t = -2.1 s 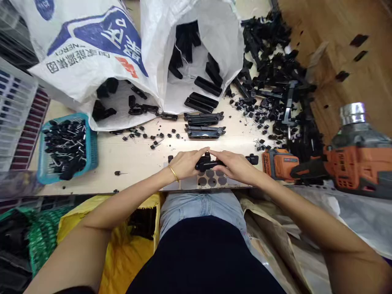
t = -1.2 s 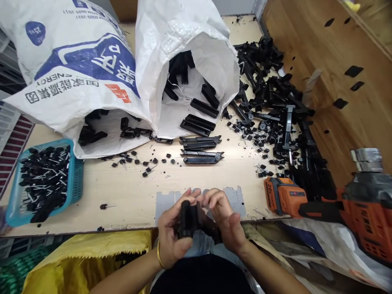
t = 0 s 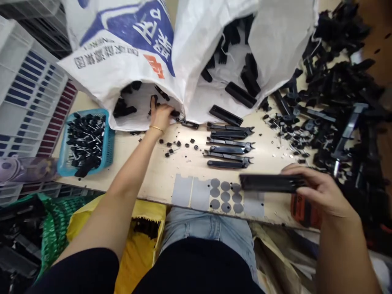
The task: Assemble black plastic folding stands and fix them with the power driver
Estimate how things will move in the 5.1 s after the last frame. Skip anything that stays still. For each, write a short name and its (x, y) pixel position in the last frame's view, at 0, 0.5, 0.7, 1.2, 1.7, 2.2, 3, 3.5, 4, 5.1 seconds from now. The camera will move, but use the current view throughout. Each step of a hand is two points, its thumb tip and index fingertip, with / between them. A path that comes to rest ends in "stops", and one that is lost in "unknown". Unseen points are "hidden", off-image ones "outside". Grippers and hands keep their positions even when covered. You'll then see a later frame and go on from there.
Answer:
black channel-shaped stand base: (273, 183) (239, 203) (232, 195) (223, 188) (226, 187) (226, 188) (225, 189) (225, 188) (220, 199) (219, 186)
short black link arm: (171, 113) (211, 188) (211, 189) (214, 187) (218, 183) (217, 182) (217, 184) (217, 183) (205, 192) (200, 203)
long black forked arm: (349, 131) (349, 131) (349, 131) (349, 131) (349, 131) (349, 131) (349, 131) (349, 131) (350, 131) (257, 185)
left hand: (170, 111)/(173, 109) (214, 192)/(209, 174) (211, 193)/(212, 180) (215, 192)/(215, 183) (219, 187)/(217, 178) (218, 186)/(215, 177) (222, 181)/(221, 175) (220, 183)/(223, 177) (208, 190)/(216, 178) (215, 188)/(214, 183)
right hand: (292, 182)/(282, 173) (231, 193)/(236, 177) (229, 196)/(236, 177) (224, 191)/(221, 174) (225, 190)/(224, 175) (224, 191)/(222, 174) (226, 193)/(223, 175) (226, 195)/(223, 177) (336, 130)/(344, 127) (255, 192)/(256, 208)

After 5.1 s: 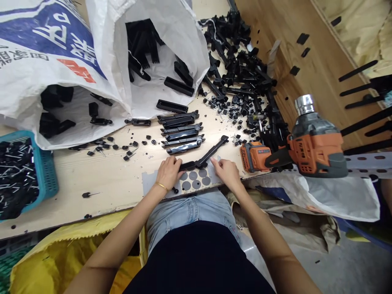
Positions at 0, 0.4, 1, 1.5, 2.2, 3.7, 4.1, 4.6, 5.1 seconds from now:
black channel-shaped stand base: (186, 167) (185, 168) (197, 180) (200, 180) (186, 168) (178, 160) (178, 160) (178, 160) (181, 159)
short black link arm: (173, 187) (186, 194) (202, 217) (207, 215) (171, 186) (167, 172) stops
long black forked arm: (212, 152) (223, 155) (209, 154) (217, 156) (212, 165) (203, 161) (203, 161) (203, 161) (208, 159)
black-headed metal pin: hidden hidden hidden hidden hidden (127, 151) (127, 149) (155, 159) hidden
black-headed metal pin: hidden hidden hidden hidden hidden (228, 112) (223, 139) (214, 145) (198, 156)
left hand: (182, 169)/(180, 165) (188, 170)/(186, 167) (198, 188)/(197, 177) (200, 187)/(199, 179) (184, 171)/(189, 163) (130, 153)/(130, 147) (129, 151)/(130, 149) (153, 160)/(156, 159) (161, 161)/(165, 160)
right hand: (211, 158)/(217, 170) (217, 155)/(214, 162) (198, 163)/(198, 170) (204, 162)/(204, 169) (207, 179)/(211, 183) (223, 113)/(225, 110) (224, 138)/(223, 141) (213, 147)/(214, 145) (198, 155)/(202, 154)

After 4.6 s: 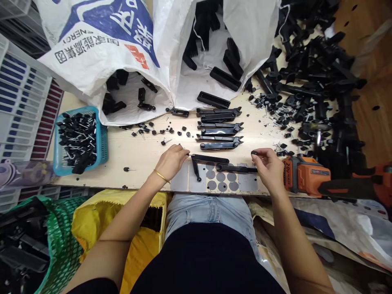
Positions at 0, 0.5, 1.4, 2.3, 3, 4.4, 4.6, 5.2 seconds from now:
black channel-shaped stand base: (210, 159) (214, 160) (210, 160) (204, 161) (209, 160) (206, 160) (205, 158) (205, 174)
short black link arm: (196, 169) (198, 171) (198, 170) (197, 165) (196, 168) (205, 172) (205, 170) (195, 183)
long black forked arm: (238, 169) (246, 168) (246, 168) (241, 174) (242, 174) hidden hidden (255, 189)
black-headed metal pin: (254, 154) (233, 161) hidden hidden hidden hidden hidden hidden
left hand: (187, 155)/(189, 154) (194, 158)/(197, 157) (198, 169)/(187, 150) (198, 170)/(184, 153) (177, 157)/(179, 148) (217, 170)/(201, 153) (218, 169)/(200, 151) (207, 185)/(202, 190)
right hand: (252, 155)/(254, 153) (235, 161)/(238, 160) (225, 168)/(221, 159) (204, 164)/(191, 154) (207, 168)/(194, 155) (215, 163)/(201, 143) (215, 162)/(201, 144) (217, 177)/(195, 166)

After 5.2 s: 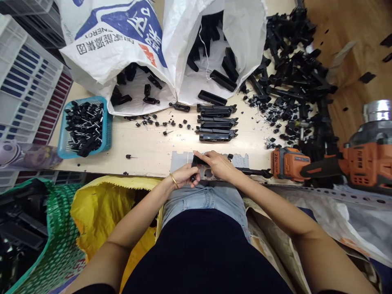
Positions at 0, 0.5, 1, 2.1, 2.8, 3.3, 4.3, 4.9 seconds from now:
black channel-shaped stand base: (203, 161) (212, 159) (223, 162) (218, 175) (222, 177) (220, 168) (215, 161) (209, 183)
short black link arm: (194, 171) (202, 178) (211, 185) (221, 200) (228, 200) (218, 192) hidden hidden
long black forked arm: (248, 171) (246, 163) (254, 152) (251, 147) (254, 146) (248, 139) (236, 150) (232, 153)
left hand: (205, 169)/(201, 174) (198, 188)/(211, 156) (223, 164)/(228, 155) (220, 160)/(229, 170) (227, 162)/(231, 164) (225, 175)/(228, 161) (208, 169)/(207, 156) (200, 190)/(206, 175)
right hand: (214, 164)/(195, 153) (223, 167)/(214, 158) (239, 149)/(234, 152) (236, 148)/(228, 158) (237, 148)/(231, 160) (236, 137)/(230, 151) (229, 166)/(233, 156) (214, 194)/(218, 203)

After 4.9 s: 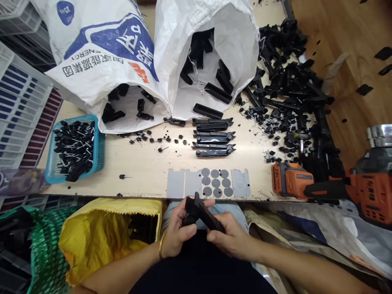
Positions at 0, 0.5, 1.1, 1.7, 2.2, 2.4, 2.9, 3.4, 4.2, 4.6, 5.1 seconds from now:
black channel-shaped stand base: (205, 216) (209, 180) (210, 164) stops
black channel-shaped stand base: (208, 112) (208, 112) (214, 94) (240, 171) (235, 183) (237, 183) (214, 185) stops
short black link arm: (145, 116) (145, 116) (145, 116) (146, 119) (182, 177) (182, 177) (205, 183) stops
long black forked arm: (229, 176) (225, 184) (214, 158) stops
left hand: (195, 230)/(202, 204) (228, 193)/(228, 176) (187, 141)/(190, 126) (150, 124)/(149, 119) (180, 176)/(173, 160) (183, 173)/(174, 163) (200, 185)/(206, 176) (204, 188)/(209, 179) (207, 186)/(207, 178) (207, 183)/(207, 177) (211, 181)/(212, 177)
right hand: (210, 233)/(216, 238) (246, 146)/(242, 147) (213, 103)/(220, 94) (241, 176)/(239, 169) (244, 174)/(250, 176) (238, 171)/(249, 177) (212, 184)/(213, 180) (214, 190)/(213, 179) (212, 188)/(213, 176) stops

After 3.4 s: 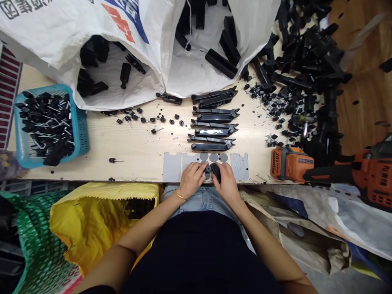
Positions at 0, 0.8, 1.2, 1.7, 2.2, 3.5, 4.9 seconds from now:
short black link arm: (206, 169) (206, 167) (206, 166) (207, 167) (208, 166) hidden (217, 204)
long black forked arm: hidden hidden hidden hidden hidden (276, 120) (252, 152)
left hand: (204, 172)/(209, 163) (206, 170)/(206, 161) (206, 167)/(206, 161) (211, 165)/(211, 161) (213, 164)/(213, 159) (207, 168)/(209, 166) (216, 181)/(214, 176)
right hand: (214, 173)/(213, 163) (211, 172)/(212, 160) (211, 172)/(211, 159) (211, 172)/(211, 158) (212, 173)/(211, 158) (255, 128)/(257, 135) (232, 156)/(231, 164)

